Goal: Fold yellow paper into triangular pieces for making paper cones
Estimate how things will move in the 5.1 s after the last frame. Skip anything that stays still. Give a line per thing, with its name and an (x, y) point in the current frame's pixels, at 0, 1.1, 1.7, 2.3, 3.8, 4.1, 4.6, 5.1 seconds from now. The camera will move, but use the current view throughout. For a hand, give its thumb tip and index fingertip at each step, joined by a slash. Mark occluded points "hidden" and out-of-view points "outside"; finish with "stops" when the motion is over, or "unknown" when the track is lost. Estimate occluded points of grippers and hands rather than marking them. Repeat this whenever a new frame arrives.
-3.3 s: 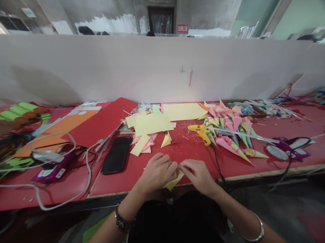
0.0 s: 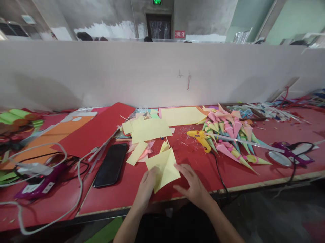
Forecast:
yellow paper sheet folded into a triangle: (164, 169) (168, 162) (174, 161) (175, 168) (167, 171) stops
right hand: (177, 186)/(175, 167) (181, 169)/(181, 162) (179, 168)/(176, 166) (173, 175)/(171, 176) (175, 173)/(170, 175) (176, 171)/(173, 176) (178, 171)/(179, 173) (179, 168)/(181, 164)

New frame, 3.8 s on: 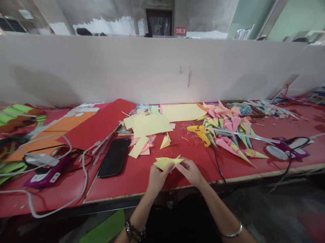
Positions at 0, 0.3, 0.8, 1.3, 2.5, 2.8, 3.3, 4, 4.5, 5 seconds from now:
yellow paper sheet folded into a triangle: (168, 163) (168, 163) (168, 162) (168, 162) (170, 159) (170, 158) (173, 158) (178, 166) (177, 167) (174, 165)
left hand: (174, 163)/(173, 170) (175, 164)/(175, 166) (173, 163)/(173, 163) (173, 162)/(173, 162) (174, 163)/(171, 171) (172, 162)/(167, 173) (172, 166)/(173, 171) (176, 167)/(174, 178) (173, 165)/(168, 179) (167, 161)/(166, 175)
right hand: (175, 164)/(170, 166) (176, 162)/(173, 167) (178, 162)/(178, 165) (179, 160)/(180, 157) (183, 157)/(182, 162) (182, 157)/(182, 163) (186, 157)/(181, 160) (177, 164)/(176, 171) (179, 163)/(182, 172) (180, 171)/(175, 161)

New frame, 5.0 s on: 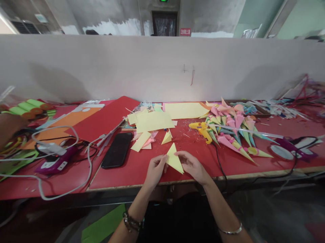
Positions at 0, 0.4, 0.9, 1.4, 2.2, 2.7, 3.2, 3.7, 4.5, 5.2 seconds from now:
yellow paper sheet folded into a triangle: (174, 159) (176, 161) (181, 160) (180, 160) (177, 160) (179, 157) (180, 157) (182, 158) (180, 158) (179, 155)
left hand: (168, 155)/(166, 169) (170, 157)/(170, 169) (177, 161)/(176, 174) (175, 160)/(174, 172) (170, 155)/(171, 169) (174, 161)/(175, 171) (181, 168)/(180, 175) (179, 167)/(180, 175) (175, 164)/(175, 175) (177, 163)/(175, 174)
right hand: (179, 165)/(175, 155) (178, 165)/(175, 159) (179, 159)/(180, 161) (179, 160)/(178, 155) (181, 163)/(174, 157) (177, 165)/(175, 166) (179, 161)/(181, 159) (178, 163)/(178, 161) (176, 160)/(179, 169) (178, 159)/(176, 170)

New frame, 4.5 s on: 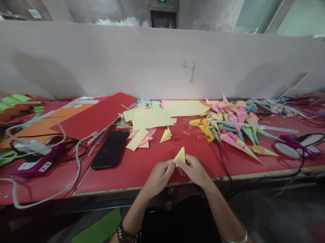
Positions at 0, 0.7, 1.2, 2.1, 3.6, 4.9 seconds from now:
yellow paper sheet folded into a triangle: (180, 157) (179, 154) (181, 160) (177, 155) (168, 149) (167, 150)
thin wooden stick: (170, 130) (170, 130) (170, 130) (170, 130) (170, 130) (174, 125)
left hand: (175, 163)/(175, 176) (177, 162)/(175, 175) (177, 166)/(177, 178) (177, 162)/(176, 180) (166, 154)/(164, 165) (167, 154)/(164, 164)
right hand: (176, 159)/(179, 170) (178, 158)/(176, 170) (177, 163)/(178, 170) (180, 157)/(180, 166) (179, 154)/(175, 159) (184, 129)/(182, 129)

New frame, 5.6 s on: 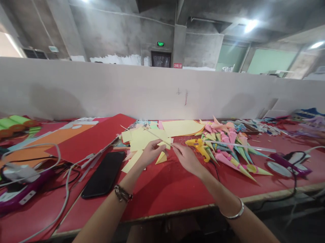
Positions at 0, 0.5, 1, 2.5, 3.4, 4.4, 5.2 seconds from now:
yellow paper sheet folded into a triangle: (166, 144) (167, 145) (164, 143) (174, 149) (174, 150) (174, 151) (174, 153)
thin wooden stick: (159, 138) (154, 141) (159, 144) (167, 150) stops
left hand: (167, 145)/(169, 147) (165, 145)/(166, 151) (160, 142)/(163, 152) (169, 148)/(169, 158) (171, 148)/(171, 154) (169, 148)/(169, 159) (169, 148)/(174, 152)
right hand: (174, 149)/(167, 147) (169, 151)/(168, 157) (173, 154)/(170, 159) (173, 155)/(177, 164) (174, 154)/(173, 157) (172, 156)/(171, 163) (171, 157)/(172, 165)

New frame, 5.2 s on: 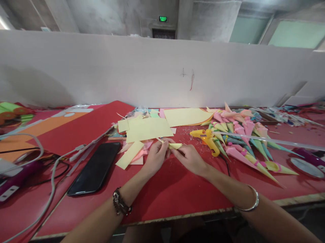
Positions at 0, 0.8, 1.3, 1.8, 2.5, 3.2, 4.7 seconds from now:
left hand: (169, 140)/(175, 145) (114, 156)/(105, 144) (162, 147)/(162, 141) (171, 143)/(170, 154) (171, 145)/(171, 153) (172, 147)/(170, 155) (173, 147)/(172, 153)
right hand: (172, 150)/(172, 159) (173, 147)/(176, 157) (175, 146)/(181, 158) (174, 149)/(174, 155) (174, 149)/(183, 161) (174, 151)/(182, 165) (175, 153)/(183, 165)

